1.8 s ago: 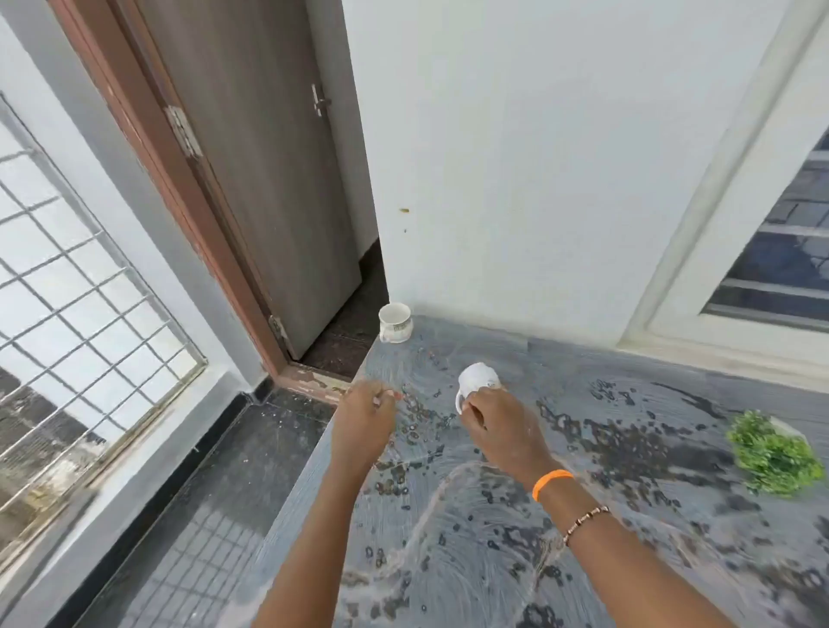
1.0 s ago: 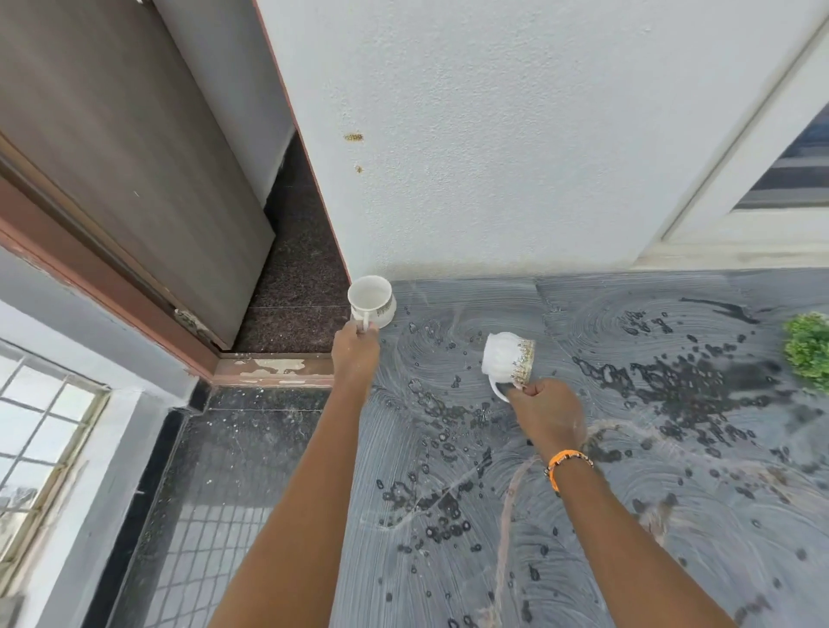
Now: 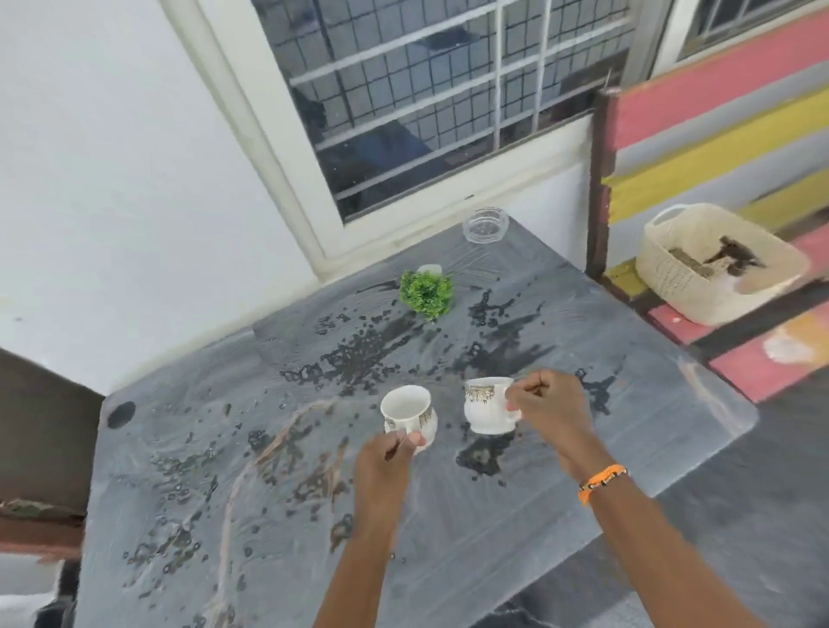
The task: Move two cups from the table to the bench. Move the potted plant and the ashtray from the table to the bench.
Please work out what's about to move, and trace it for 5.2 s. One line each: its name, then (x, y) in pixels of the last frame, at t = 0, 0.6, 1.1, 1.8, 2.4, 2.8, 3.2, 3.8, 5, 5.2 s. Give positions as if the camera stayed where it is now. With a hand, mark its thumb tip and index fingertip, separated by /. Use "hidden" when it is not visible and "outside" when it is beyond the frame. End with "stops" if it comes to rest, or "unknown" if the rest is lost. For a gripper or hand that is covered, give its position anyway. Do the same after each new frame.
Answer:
white cup with gold trim: (408, 416) (770, 340) (786, 322) (753, 347) (746, 352) stops
white cup with gold trim: (491, 405) outside outside (792, 341) stops
small green potted plant: (426, 291) (426, 291) (426, 291) (426, 291) (426, 291) (426, 291) (426, 291) (422, 292) (443, 263) (464, 260)
clear glass ashtray: (486, 227) (486, 227) (486, 227) (486, 227) (486, 227) (486, 227) (486, 227) (486, 227) (485, 230) (507, 237)
left hand: (416, 432)/(404, 460) (803, 358)/(797, 377) (801, 332)/(793, 346) (777, 364)/(771, 365) (777, 372)/(769, 363) (752, 309)/(755, 293) (587, 313)/(588, 308) (454, 311)/(445, 312) (466, 270)/(439, 272) (489, 270)/(465, 270)
right hand: (508, 398)/(510, 400) outside outside (801, 362)/(817, 363) (815, 360)/(817, 359) (755, 302)/(755, 301) (593, 287)/(602, 287) (450, 269)/(401, 265) (496, 231)/(505, 235) (519, 235)/(532, 241)

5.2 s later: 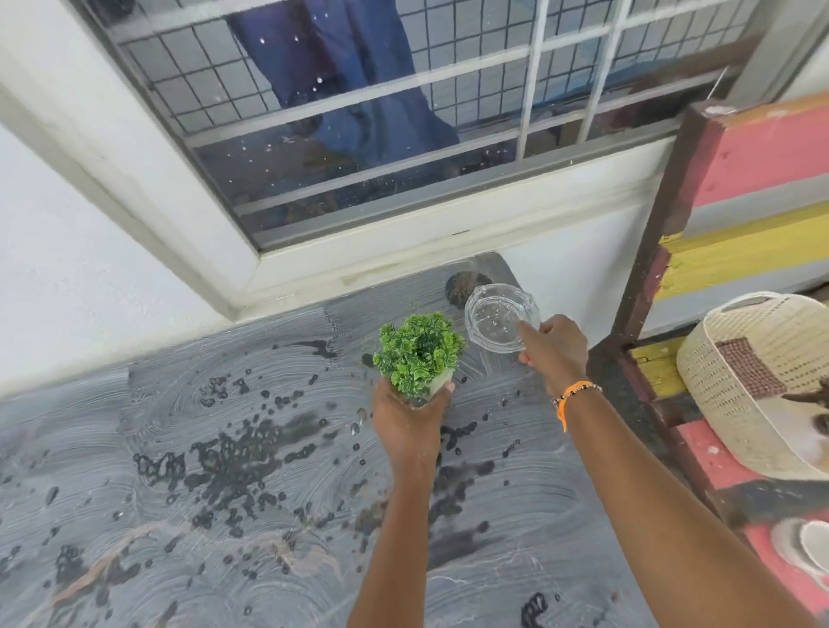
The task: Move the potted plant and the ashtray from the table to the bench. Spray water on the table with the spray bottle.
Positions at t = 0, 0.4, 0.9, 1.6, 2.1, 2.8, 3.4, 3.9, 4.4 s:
small green potted plant: (418, 356) (623, 429) outside outside outside outside stops
clear glass ashtray: (501, 317) (708, 402) outside outside outside outside stops
white spray bottle with black nozzle: (816, 434) (816, 434) (816, 434) (816, 434) (816, 434) (816, 434) (800, 431) outside outside
left hand: (452, 380)/(417, 371) (659, 465)/(628, 435) outside outside outside outside outside outside outside
right hand: (518, 320)/(535, 337) (734, 404)/(755, 424) outside outside outside outside (818, 425)/(808, 417) outside outside

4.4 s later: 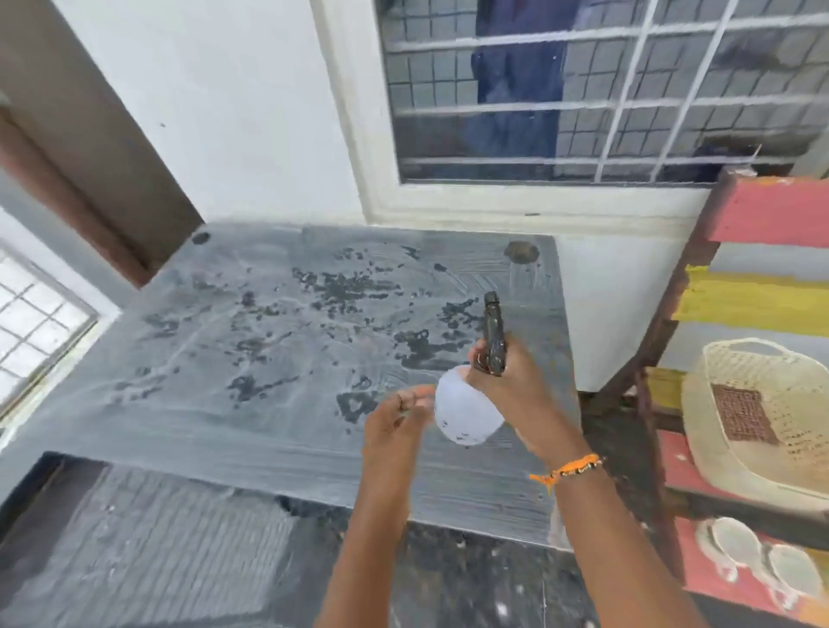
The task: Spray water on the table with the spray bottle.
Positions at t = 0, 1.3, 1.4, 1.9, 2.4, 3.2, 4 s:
white spray bottle with black nozzle: (473, 392) (214, 348) (207, 350) (214, 346) (270, 348) (424, 444) (292, 465)
left hand: (431, 402)/(443, 392) (153, 301)/(160, 295) (147, 296)/(156, 291) (183, 292)/(191, 293) (236, 304)/(242, 305) (368, 398)/(377, 398) (282, 442)/(280, 385)
right hand: (460, 370)/(470, 355) (195, 267)/(192, 287) (194, 268)/(190, 286) (219, 265)/(215, 280) (292, 274)/(276, 286) (468, 360)/(457, 373) (302, 367)/(292, 383)

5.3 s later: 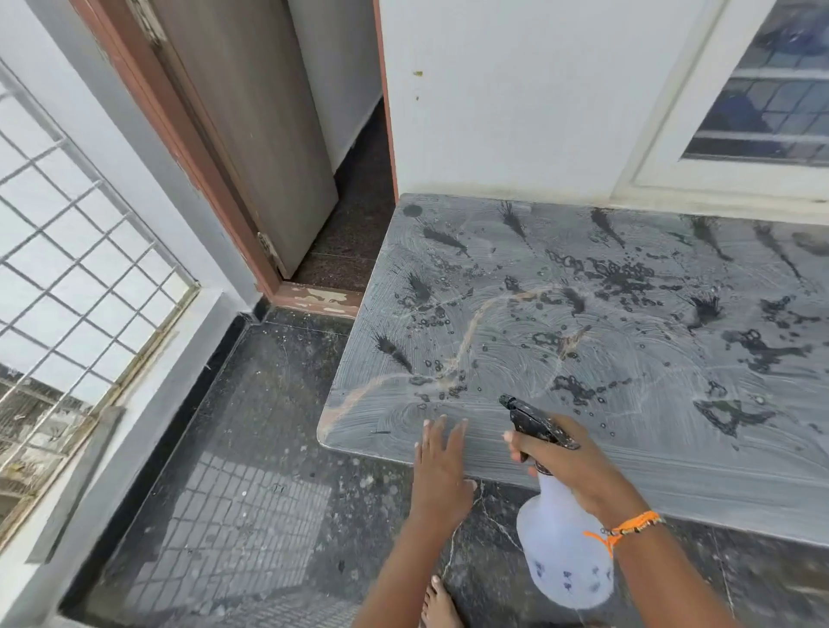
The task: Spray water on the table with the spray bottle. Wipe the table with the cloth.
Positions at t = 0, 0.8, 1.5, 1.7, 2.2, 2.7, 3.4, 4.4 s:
white spray bottle with black nozzle: (561, 531) outside outside outside outside outside outside outside
left hand: (463, 474)/(461, 415) (645, 524)/(635, 453) outside outside outside outside outside outside
right hand: (500, 434)/(511, 444) (719, 493)/(733, 513) outside outside outside outside outside outside

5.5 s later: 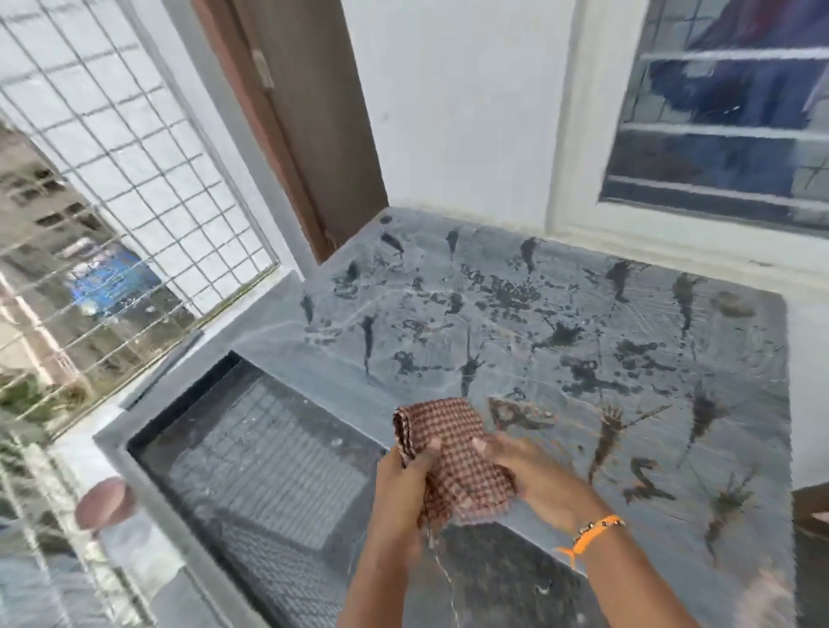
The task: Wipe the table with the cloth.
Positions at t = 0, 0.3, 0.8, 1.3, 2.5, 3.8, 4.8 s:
red checkered cloth: (452, 460) (383, 437) (373, 319) (331, 305) (342, 277) (430, 248) (442, 235)
left hand: (441, 441)/(440, 435) (343, 433)/(350, 426) (323, 339)/(316, 328) (294, 308)/(294, 294) (311, 306)/(304, 272) (351, 282)/(336, 251) (366, 273)/(359, 281)
right hand: (466, 438)/(453, 449) (366, 411)/(368, 390) (355, 292)/(365, 283) (317, 296)/(328, 281) (317, 275)/(327, 256) (407, 238)/(423, 226) (419, 226)/(434, 213)

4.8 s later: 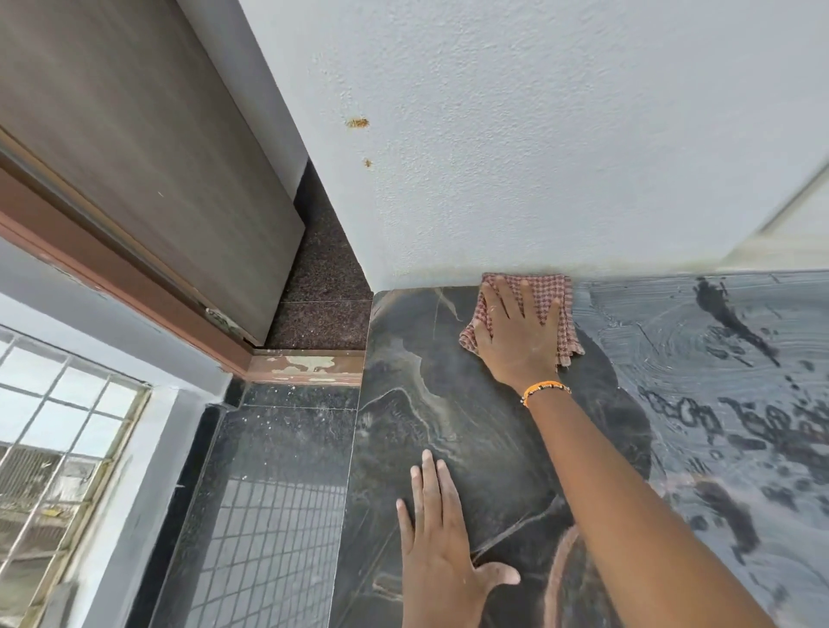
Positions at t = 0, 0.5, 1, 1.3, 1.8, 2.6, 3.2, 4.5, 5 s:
red checkered cloth: (522, 319) (676, 366) (418, 379) (613, 397) (571, 483) outside outside (755, 394) outside
left hand: (531, 560)/(443, 506) (527, 560)/(432, 453) (518, 557)/(437, 535) (564, 627)/(451, 501) outside/(454, 506) outside/(584, 564) outside/(732, 510) outside/(729, 465) (812, 547)/(710, 435)
right hand: (480, 320)/(490, 282) (621, 347)/(653, 316) (378, 406)/(371, 359) (560, 408)/(561, 356) (511, 491)/(520, 432) outside/(789, 615) outside (706, 418)/(686, 366) outside

